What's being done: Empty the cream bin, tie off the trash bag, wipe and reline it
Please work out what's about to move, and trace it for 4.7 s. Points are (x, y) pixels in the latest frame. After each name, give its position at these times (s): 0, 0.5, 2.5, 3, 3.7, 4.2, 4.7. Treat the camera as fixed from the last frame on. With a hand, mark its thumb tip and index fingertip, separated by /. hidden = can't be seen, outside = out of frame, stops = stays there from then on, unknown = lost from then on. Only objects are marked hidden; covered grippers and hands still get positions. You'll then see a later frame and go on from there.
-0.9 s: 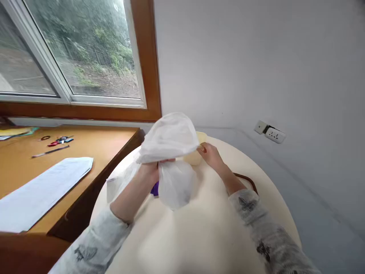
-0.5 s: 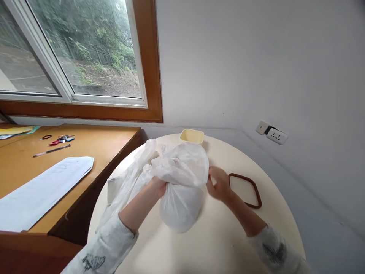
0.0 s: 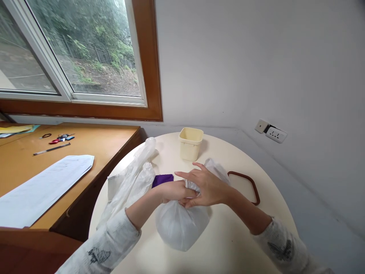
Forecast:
small filled white trash bag: (182, 217) (184, 214) (191, 223) (193, 209) (191, 211) (191, 211) (190, 207)
left hand: (197, 182)/(194, 188) (194, 207)/(202, 199) (190, 175)/(186, 192) (192, 177)/(192, 187) (191, 177)/(191, 186) (187, 172)/(192, 177) (193, 183)/(194, 183)
right hand: (186, 205)/(176, 175) (211, 186)/(214, 188) (195, 186)/(196, 188) (201, 181)/(196, 177) (191, 188)/(185, 186) (198, 190)/(189, 186) (191, 180)/(192, 183)

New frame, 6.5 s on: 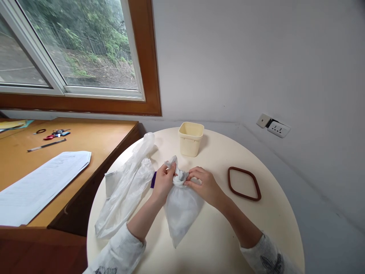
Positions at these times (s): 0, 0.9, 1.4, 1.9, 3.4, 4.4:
small filled white trash bag: (182, 202) (184, 209) (183, 212) (186, 212) (226, 148) (230, 148)
purple cloth: (153, 180) (153, 180) (153, 180) (153, 180) (153, 180) (165, 176)
left hand: (178, 162)/(176, 171) (187, 177)/(186, 176) (187, 171)/(183, 177) (182, 169)/(180, 176) (199, 205)/(204, 188) (170, 180)/(175, 177)
right hand: (186, 182)/(187, 183) (189, 188)/(190, 189) (187, 191)/(188, 191) (184, 187)/(191, 185) (234, 143)/(234, 142) (236, 165)/(233, 159)

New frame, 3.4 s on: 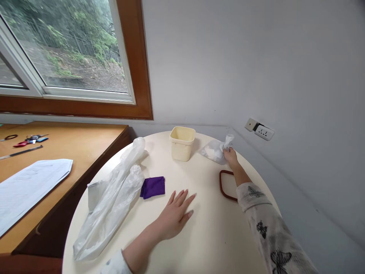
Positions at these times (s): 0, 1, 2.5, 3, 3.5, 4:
cream plastic bin: (182, 143) (182, 143) (182, 145) (186, 173) (189, 188) (188, 187)
purple cloth: (153, 186) (155, 184) (200, 186) (212, 170) (212, 169) (216, 173)
left hand: (191, 213)/(196, 195) (160, 187)/(166, 184) (181, 149)/(177, 148) (179, 195)/(178, 192) (178, 207)/(167, 172) (186, 208)/(171, 167)
right hand: (224, 147)/(225, 146) (226, 169)/(223, 163) (202, 181)/(201, 176) (211, 169)/(210, 164) (208, 174)/(207, 169) (221, 170)/(217, 165)

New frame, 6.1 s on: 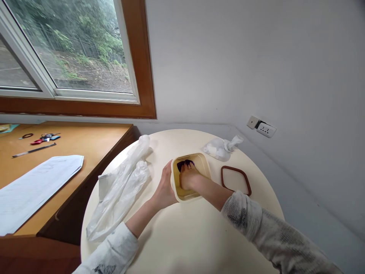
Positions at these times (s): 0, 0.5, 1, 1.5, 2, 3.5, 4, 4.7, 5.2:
cream plastic bin: (190, 177) (193, 179) (193, 178) (198, 182) (198, 180) (193, 178) (194, 178) (199, 171) (192, 174)
purple cloth: (185, 165) (180, 175) (182, 191) (194, 186) (193, 182) (183, 181) (189, 182) (192, 186) (181, 185)
left hand: (190, 198)/(174, 161) (191, 199)/(177, 164) (190, 198)/(176, 163) (192, 199)/(184, 168) (192, 195)/(185, 166) (185, 189)/(175, 165) (184, 186)/(177, 163) (184, 184)/(179, 156) (185, 184)/(177, 160)
right hand: (182, 188)/(179, 171) (181, 191)/(179, 189) (185, 192)/(185, 198) (187, 200)/(182, 200) (186, 193)/(188, 196) (180, 191)/(175, 191) (184, 190)/(185, 190) (192, 191)/(189, 185) (180, 187)/(180, 197)

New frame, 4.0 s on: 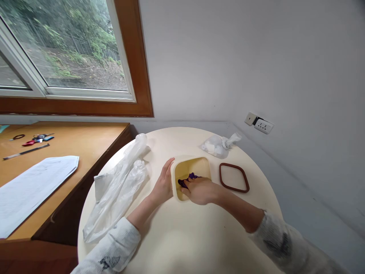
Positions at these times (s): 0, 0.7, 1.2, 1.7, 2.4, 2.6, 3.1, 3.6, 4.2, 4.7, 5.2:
cream plastic bin: (192, 177) (197, 169) (190, 172) (194, 177) (192, 170) (193, 167) (188, 169) (192, 177) (190, 171) (187, 165) (183, 167)
purple cloth: (188, 180) (190, 184) (179, 184) (186, 187) (194, 192) (190, 189) (179, 184) (183, 175) (184, 188) (176, 188) (193, 179)
left hand: (182, 184)/(175, 162) (182, 183)/(176, 155) (183, 183)/(174, 158) (188, 189)/(178, 162) (185, 189)/(181, 153) (181, 183)/(177, 156) (182, 182)/(169, 159) (185, 186)/(176, 165) (185, 184)/(173, 159) (180, 178)/(168, 154) (181, 183)/(167, 152)
right hand: (182, 189)/(184, 189) (190, 189)/(187, 184) (178, 186)/(178, 196) unknown

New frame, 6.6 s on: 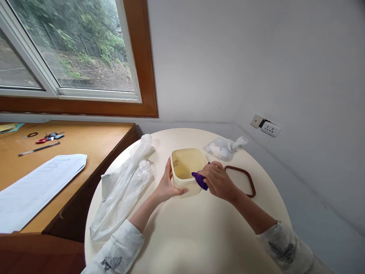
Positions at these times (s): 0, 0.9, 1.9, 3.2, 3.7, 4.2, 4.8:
cream plastic bin: (189, 170) (188, 163) (183, 162) (186, 174) (183, 168) (181, 163) (181, 160)
purple cloth: (200, 180) (172, 179) (170, 181) (194, 149) (219, 162) (240, 167) (223, 177)
left hand: (188, 190)/(171, 155) (189, 188)/(177, 165) (184, 183)/(170, 165) (180, 195)/(170, 158) (181, 186)/(168, 155) (178, 178)/(164, 156) (174, 175)/(166, 160)
right hand: (203, 179)/(197, 176) (171, 181)/(172, 173) (172, 181)/(171, 174) (199, 144)/(195, 145) (233, 157)/(220, 156) (243, 166)/(243, 163) (226, 183)/(222, 172)

